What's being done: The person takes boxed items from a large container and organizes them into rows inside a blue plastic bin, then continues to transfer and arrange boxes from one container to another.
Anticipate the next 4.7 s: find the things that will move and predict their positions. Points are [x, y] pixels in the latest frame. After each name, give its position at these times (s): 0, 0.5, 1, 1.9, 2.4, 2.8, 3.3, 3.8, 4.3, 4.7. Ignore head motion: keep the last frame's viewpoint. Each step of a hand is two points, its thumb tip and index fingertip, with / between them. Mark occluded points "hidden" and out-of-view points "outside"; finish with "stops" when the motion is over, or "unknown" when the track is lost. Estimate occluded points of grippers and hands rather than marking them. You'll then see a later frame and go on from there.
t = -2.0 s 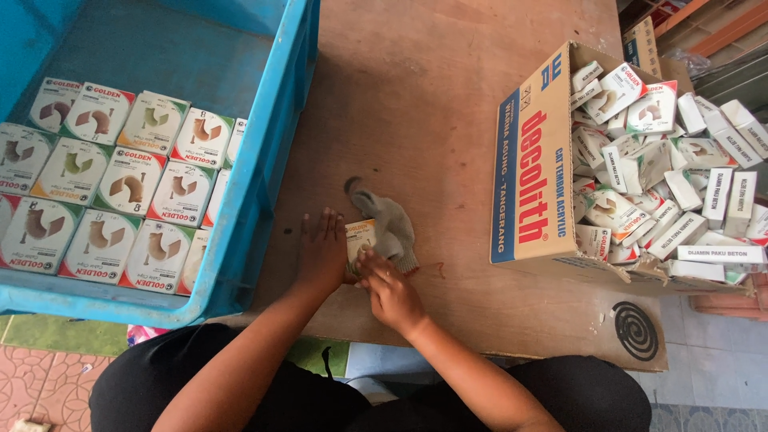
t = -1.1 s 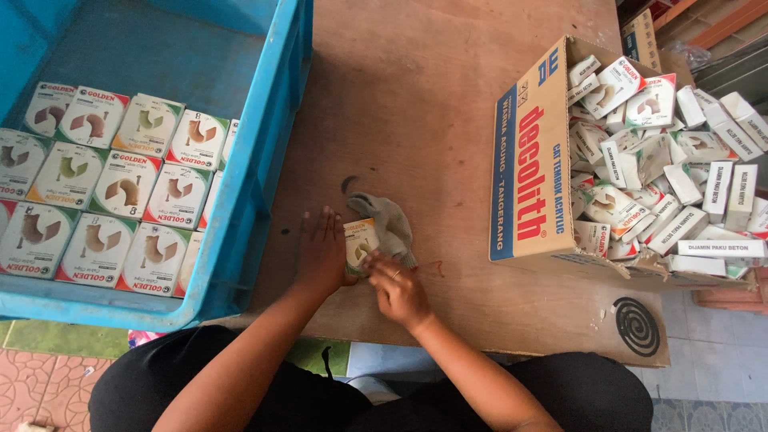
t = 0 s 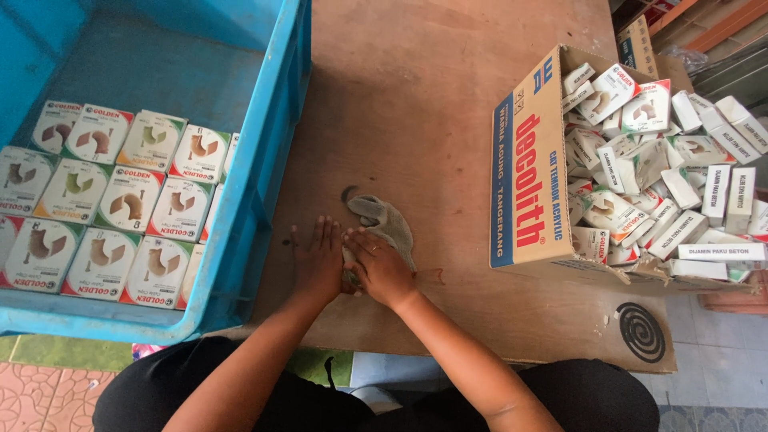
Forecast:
small white, green and orange cable clip box: [353, 260] [360, 257] [361, 256] [359, 258] [357, 257] [360, 255] [365, 257] [367, 259] [371, 252] [375, 256]
left hand: [353, 279]/[336, 224] [361, 291]/[341, 228] [360, 295]/[339, 224] [357, 291]/[342, 229] [349, 272]/[339, 225] [359, 294]/[343, 227] [362, 294]/[343, 227] [363, 288]/[348, 226] [357, 277]/[359, 225] [375, 274]/[368, 241]
right hand: [343, 263]/[343, 239] [364, 252]/[363, 232] [364, 269]/[362, 241] [350, 287]/[348, 262] [342, 291]/[344, 258] [355, 275]/[354, 252] [370, 241]/[374, 216] [370, 292]/[359, 228] [366, 276]/[364, 228] [375, 285]/[374, 241]

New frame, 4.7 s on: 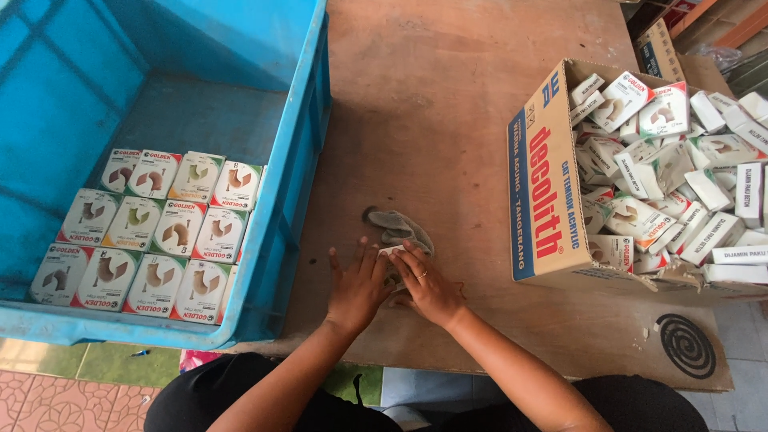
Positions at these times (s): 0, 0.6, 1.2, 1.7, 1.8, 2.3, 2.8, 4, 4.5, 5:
grey fabric glove: [406, 230] [406, 230] [406, 230] [406, 230] [388, 234] [389, 237] [388, 248] stops
left hand: [392, 288]/[384, 257] [389, 276]/[387, 267] [383, 311]/[382, 277] [384, 312]/[382, 273] [384, 310]/[381, 274] [383, 311]/[380, 279] [384, 312]/[381, 260] [376, 318]/[372, 258] stops
right hand: [395, 300]/[390, 256] [398, 271]/[393, 254] [397, 302]/[389, 293] [406, 268]/[397, 263] [407, 258]/[393, 251] [406, 239]/[404, 236] [406, 285]/[393, 282] [388, 309]/[386, 284] [384, 314]/[388, 281] [379, 333]/[386, 295]

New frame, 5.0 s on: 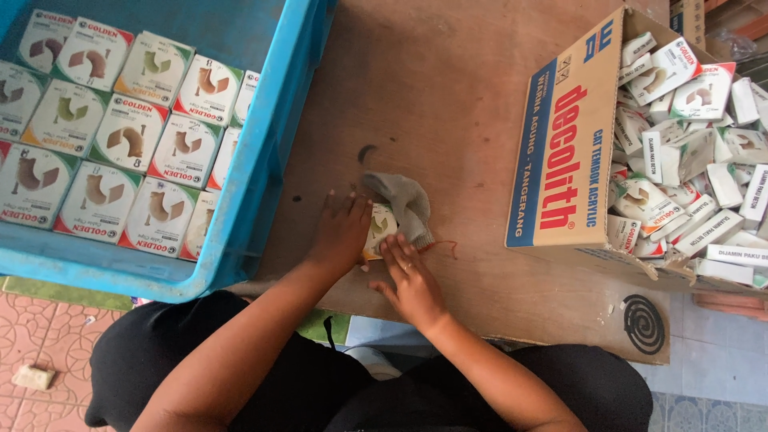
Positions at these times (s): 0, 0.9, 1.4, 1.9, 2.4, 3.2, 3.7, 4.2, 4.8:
left hand: [366, 268]/[368, 204] [365, 259]/[367, 198] [365, 267]/[364, 200] [364, 264]/[365, 201] [363, 261]/[366, 199] [365, 261]/[372, 185] [366, 257]/[378, 180] stops
right hand: [368, 285]/[380, 246] [367, 247]/[374, 214] [370, 258]/[380, 225] [360, 282]/[367, 250] [360, 282]/[362, 252] [355, 261]/[361, 230] [358, 248]/[364, 219] stops

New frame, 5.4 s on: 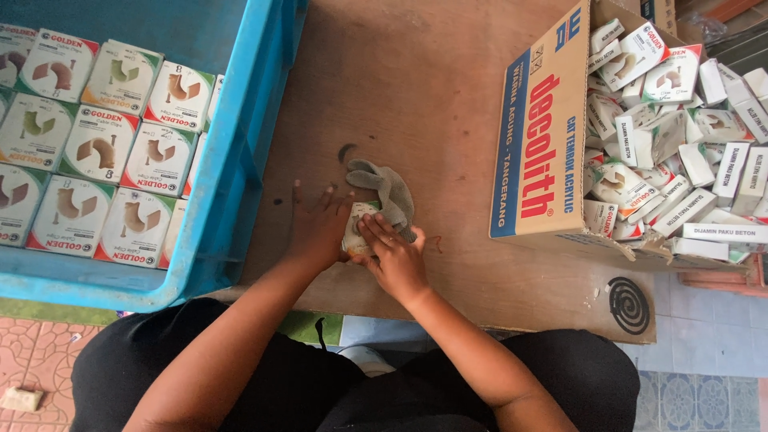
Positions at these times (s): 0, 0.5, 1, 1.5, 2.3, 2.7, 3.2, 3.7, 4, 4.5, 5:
right hand: [353, 259]/[359, 225] [349, 241]/[355, 211] [349, 228]/[354, 204] [344, 249]/[348, 214] [357, 241]/[361, 208] [357, 255]/[366, 218] [356, 262]/[366, 225] [356, 268]/[367, 230] [352, 258]/[362, 219] [354, 277]/[359, 240] [360, 273]/[362, 240]

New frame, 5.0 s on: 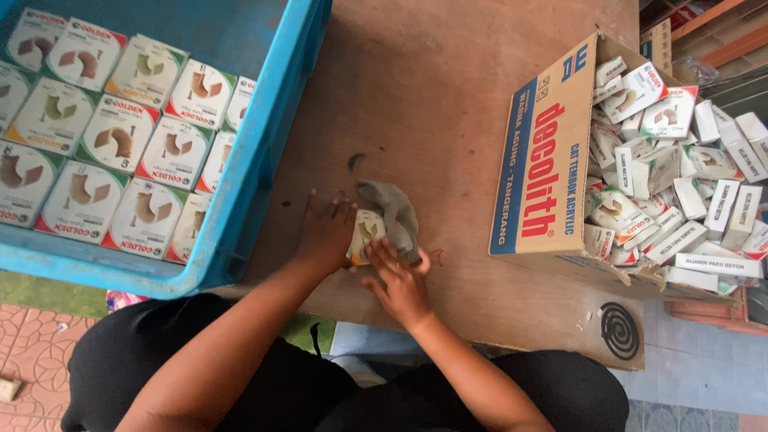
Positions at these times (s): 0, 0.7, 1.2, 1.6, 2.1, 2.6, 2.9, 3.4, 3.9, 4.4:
right hand: [362, 280]/[366, 248] [346, 266]/[357, 231] [342, 254]/[351, 219] [339, 248]/[346, 220] [348, 242]/[354, 214] [348, 237]/[359, 208] [354, 267]/[362, 230] [356, 260]/[370, 225] [341, 259]/[353, 220] [341, 253]/[352, 216]

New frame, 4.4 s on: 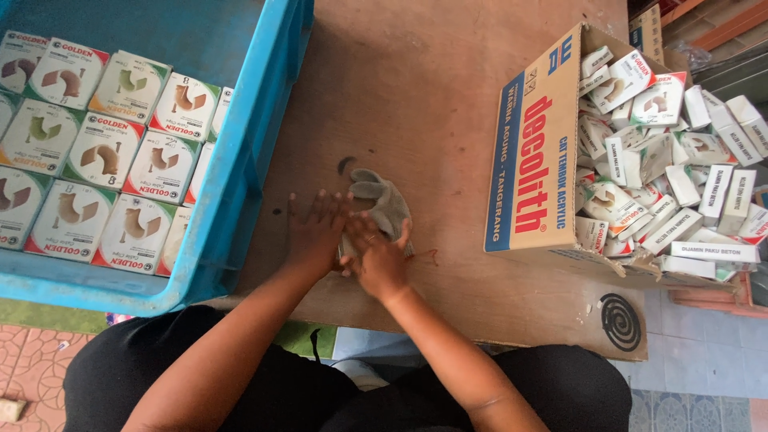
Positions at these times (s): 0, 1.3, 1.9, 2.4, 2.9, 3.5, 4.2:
left hand: [347, 264]/[349, 196] [349, 276]/[355, 199] [346, 286]/[362, 203] [347, 274]/[359, 198] [342, 265]/[353, 195] [348, 270]/[353, 199] [347, 273]/[351, 210]
right hand: [334, 258]/[344, 220] [362, 293]/[365, 257] [359, 294]/[352, 267] [348, 284]/[343, 251] [340, 280]/[341, 249] [342, 265]/[342, 238] [352, 258]/[352, 219]

